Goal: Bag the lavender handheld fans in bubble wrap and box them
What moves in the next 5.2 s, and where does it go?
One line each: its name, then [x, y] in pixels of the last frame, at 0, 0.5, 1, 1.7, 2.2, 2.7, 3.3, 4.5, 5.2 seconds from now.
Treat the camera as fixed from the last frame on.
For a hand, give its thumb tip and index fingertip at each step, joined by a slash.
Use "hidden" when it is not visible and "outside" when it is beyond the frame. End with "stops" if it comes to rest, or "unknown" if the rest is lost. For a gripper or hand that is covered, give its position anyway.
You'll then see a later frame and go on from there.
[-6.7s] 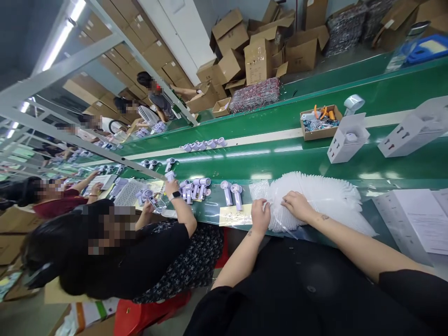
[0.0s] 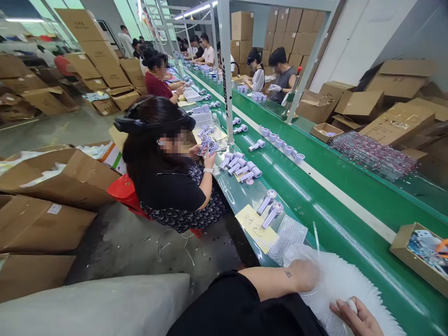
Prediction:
stack of bubble wrap bags: [339, 294] [339, 294] [339, 294] [339, 294] [339, 294] [339, 294] [339, 294] [367, 329] [373, 324]
white plastic tie strip: [316, 238] [329, 282] [319, 270] [317, 277] [321, 274] [335, 274] [326, 289] outside outside
left hand: [318, 281]/[312, 276] [326, 268]/[323, 272] [308, 242]/[308, 256] [309, 249]/[305, 261] [314, 273]/[317, 269] [315, 293]/[322, 296] [321, 286]/[323, 289] [298, 251]/[297, 257] outside
right hand: [340, 298]/[347, 305] [335, 288]/[334, 289] [341, 267]/[343, 275] [343, 271]/[348, 283] [336, 273]/[332, 280] [351, 270]/[346, 273] [332, 299]/[330, 296] outside outside

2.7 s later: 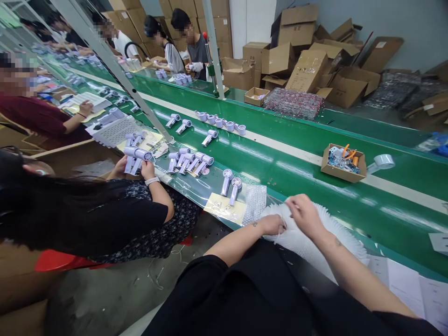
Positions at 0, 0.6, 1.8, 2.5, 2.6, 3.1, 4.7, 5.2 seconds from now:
stack of bubble wrap bags: [315, 238] [315, 238] [314, 235] [315, 229] [315, 226] [312, 227] [290, 215] [307, 230]
white plastic tie strip: [286, 213] [286, 225] [399, 207] outside outside outside hidden hidden
left hand: [281, 233]/[286, 232] [283, 226]/[285, 227] [262, 210]/[263, 215] [355, 273]/[355, 257] [348, 268]/[349, 253] [365, 254]/[348, 250] [341, 279]/[353, 270] [269, 207]/[271, 207]
right hand: [288, 205]/[287, 208] [291, 230]/[289, 228] [410, 236]/[425, 237] outside outside outside unknown

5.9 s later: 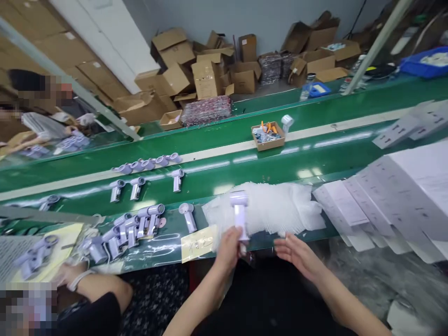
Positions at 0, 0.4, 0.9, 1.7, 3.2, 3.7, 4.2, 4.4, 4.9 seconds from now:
lavender handheld fan: [240, 215] [340, 262] [352, 247] [313, 260] [332, 273] [360, 280] [348, 260] [327, 246] [262, 203]
bubble wrap bag: hidden [314, 204] [331, 205] [297, 240] [325, 249] [364, 279] [356, 263] [332, 250] [262, 203]
left hand: [240, 229]/[244, 236] [320, 205]/[312, 203] [325, 212]/[323, 214] [296, 236]/[293, 233] [319, 256]/[327, 253] [337, 268]/[345, 254] [352, 273]/[347, 228] [336, 247]/[328, 232] [245, 191]/[246, 190]
right hand: [289, 242]/[283, 241] [338, 253]/[328, 250] [361, 247]/[341, 238] [323, 273]/[296, 235] [325, 249]/[326, 253] [380, 292]/[390, 308] [389, 267]/[385, 282] [376, 241]/[369, 246] [336, 223]/[338, 226]

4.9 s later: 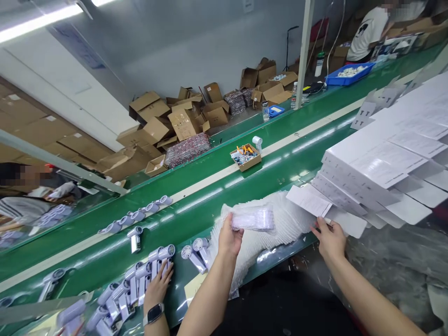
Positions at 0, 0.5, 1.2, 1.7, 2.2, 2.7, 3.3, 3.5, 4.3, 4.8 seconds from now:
lavender handheld fan: [252, 220] [229, 194] [248, 168] hidden hidden hidden hidden hidden hidden hidden
bubble wrap bag: [251, 219] [226, 194] [248, 167] hidden hidden hidden hidden hidden hidden hidden
small white box: [311, 203] [256, 177] [256, 180] [263, 171] [269, 164] stops
lavender handheld fan: [193, 259] [193, 259] [193, 259] [193, 259] [193, 259] [187, 252] [357, 243] [360, 256] [329, 226] [329, 242]
bubble wrap bag: hidden hidden hidden hidden hidden hidden [303, 209] [307, 206] [305, 203] [294, 199]
left hand: [232, 213]/[234, 212] [213, 192]/[215, 191] [245, 172]/[243, 171] [261, 170]/[259, 165] [198, 222]/[201, 224] [192, 254]/[195, 259] [314, 232]/[312, 226] [307, 220]/[309, 219] [302, 211]/[304, 210] [301, 224]/[305, 225]
right hand: [318, 217]/[322, 220] [257, 181]/[257, 181] [255, 180]/[255, 172] unknown

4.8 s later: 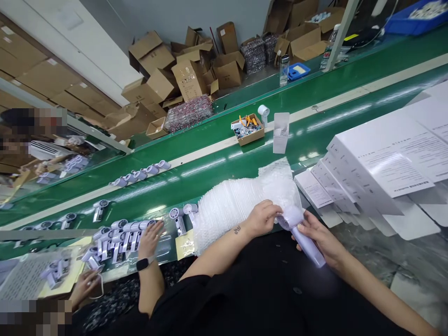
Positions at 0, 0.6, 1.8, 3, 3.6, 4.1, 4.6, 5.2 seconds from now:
lavender handheld fan: [302, 235] [306, 241] [312, 245] [235, 143] [252, 138] [252, 146] hidden hidden
bubble wrap bag: [280, 187] [310, 191] [312, 245] [230, 143] [252, 133] [251, 144] hidden hidden
small white box: [313, 189] [313, 189] [313, 189] [259, 145] [255, 150] [252, 147] [256, 140] [256, 140]
lavender handheld fan: [178, 220] [178, 220] [178, 220] [178, 220] [178, 220] [178, 220] [176, 216] [300, 212]
left hand: [279, 214]/[283, 214] [284, 223]/[286, 221] [295, 264]/[308, 222] [216, 145]/[217, 146] [253, 135]/[248, 133] [241, 156]/[237, 150] [180, 223]/[180, 224] [279, 195]/[279, 193]
right hand: [299, 224]/[298, 211] [304, 233]/[307, 225] [326, 260]/[321, 262] [256, 157]/[255, 151] [254, 154]/[254, 147] [258, 151]/[255, 142] [254, 177]/[253, 172] [293, 208]/[298, 206]

